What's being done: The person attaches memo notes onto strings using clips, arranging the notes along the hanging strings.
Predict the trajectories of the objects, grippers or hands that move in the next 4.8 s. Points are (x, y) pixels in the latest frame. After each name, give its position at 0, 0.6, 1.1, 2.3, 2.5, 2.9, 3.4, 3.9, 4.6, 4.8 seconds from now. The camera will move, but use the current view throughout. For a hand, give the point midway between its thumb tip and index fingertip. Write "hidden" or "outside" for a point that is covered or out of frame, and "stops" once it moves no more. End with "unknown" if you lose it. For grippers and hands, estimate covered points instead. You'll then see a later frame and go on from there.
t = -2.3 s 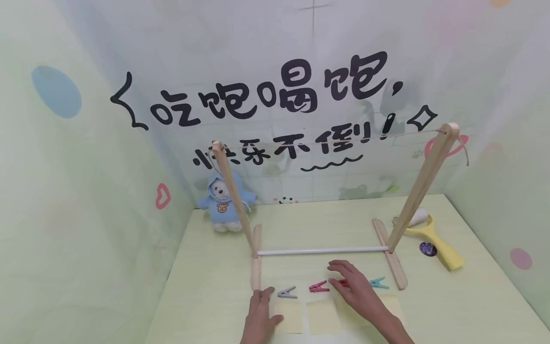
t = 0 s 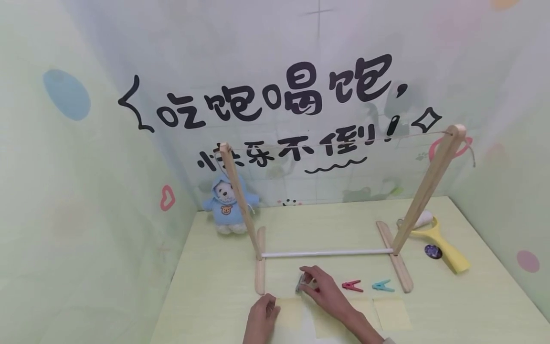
gray clothespin: (301, 283) (315, 235) (312, 193) (292, 136) (289, 138) (284, 140) (278, 146) stops
yellow memo note: (290, 313) (294, 256) (287, 205) (283, 163) (283, 163) (282, 162) (280, 166) stops
left hand: (281, 308) (282, 253) (276, 203) (269, 156) (267, 155) (267, 154) (266, 159) (268, 162) (273, 170) (275, 174)
right hand: (300, 280) (320, 236) (319, 193) (295, 131) (292, 132) (286, 134) (279, 145) (294, 143) (370, 251) (386, 267)

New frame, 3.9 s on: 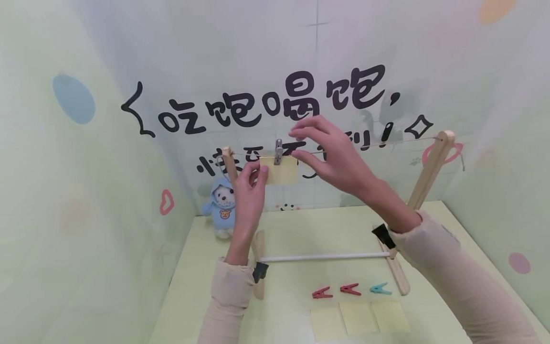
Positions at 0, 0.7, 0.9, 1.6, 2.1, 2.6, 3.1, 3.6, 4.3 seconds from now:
left hand: (268, 165) (273, 173) (274, 177) (312, 299) (319, 313) stops
right hand: (294, 147) (367, 251) (382, 266) (388, 288) (356, 284) (332, 295) stops

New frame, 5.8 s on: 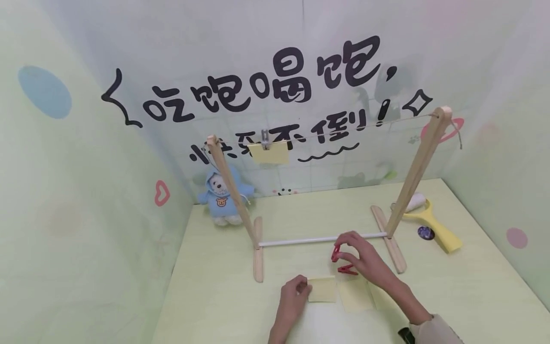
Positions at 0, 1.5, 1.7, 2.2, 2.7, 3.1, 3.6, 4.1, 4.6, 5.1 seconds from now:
red clothespin: (336, 252) (329, 147) (327, 130) (321, 125) (316, 131) (310, 136) stops
yellow memo note: (321, 290) (320, 173) (321, 164) (317, 156) (317, 153) (315, 156) (315, 159) (315, 158) (313, 156) (312, 154)
left hand: (313, 287) (306, 169) (306, 162) (302, 152) (300, 150) (300, 152) (300, 153) (302, 158) (305, 166) (310, 196)
right hand: (337, 253) (335, 140) (331, 122) (324, 116) (316, 124) (309, 130) (316, 128) (354, 147) (383, 190) (388, 215)

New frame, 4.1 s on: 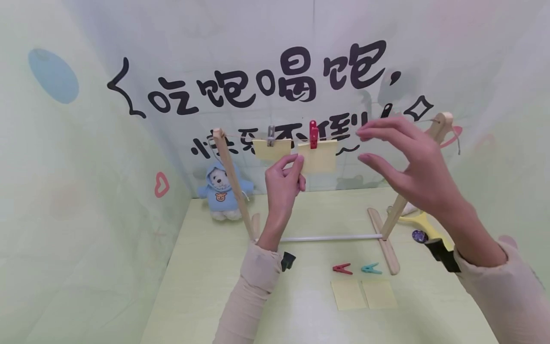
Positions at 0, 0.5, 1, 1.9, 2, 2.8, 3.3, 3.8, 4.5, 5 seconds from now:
yellow memo note: (349, 295) (349, 295) (349, 295) (349, 295) (349, 295) (348, 292) (345, 292) (340, 291) stops
left hand: (306, 156) (308, 165) (311, 194) (336, 283) (337, 284) (338, 288) (335, 289) (332, 288) (330, 287) (328, 284)
right hand: (361, 146) (386, 189) (387, 216) (367, 243) (364, 245) (349, 270) (350, 272) (352, 271) (354, 272) (355, 265)

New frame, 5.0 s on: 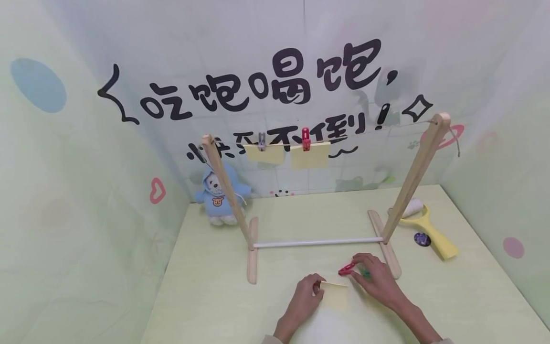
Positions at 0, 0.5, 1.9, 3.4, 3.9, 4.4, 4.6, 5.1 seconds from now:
red clothespin: (346, 269) (355, 262) (368, 188) (359, 127) (357, 130) (352, 134) stops
yellow memo note: (334, 296) (336, 286) (343, 202) (353, 156) stops
left hand: (327, 290) (330, 280) (331, 197) (339, 149) stops
right hand: (354, 269) (358, 260) (372, 189) (364, 118) (361, 122) (356, 126) stops

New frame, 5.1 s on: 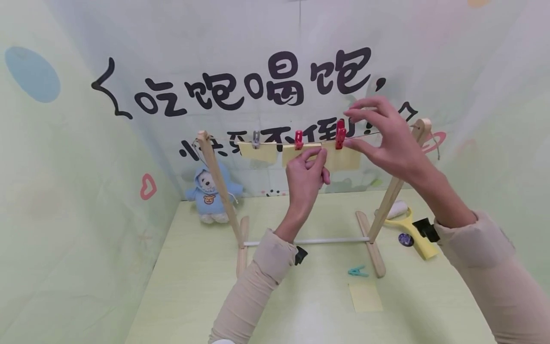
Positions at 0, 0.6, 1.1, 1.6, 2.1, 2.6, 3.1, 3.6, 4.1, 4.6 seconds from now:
left hand: (329, 149) (332, 156) (333, 187) (351, 274) (355, 285) (356, 289) (358, 293) stops
right hand: (348, 130) (389, 179) (387, 236) (385, 253) (376, 254) (374, 257) (368, 269) stops

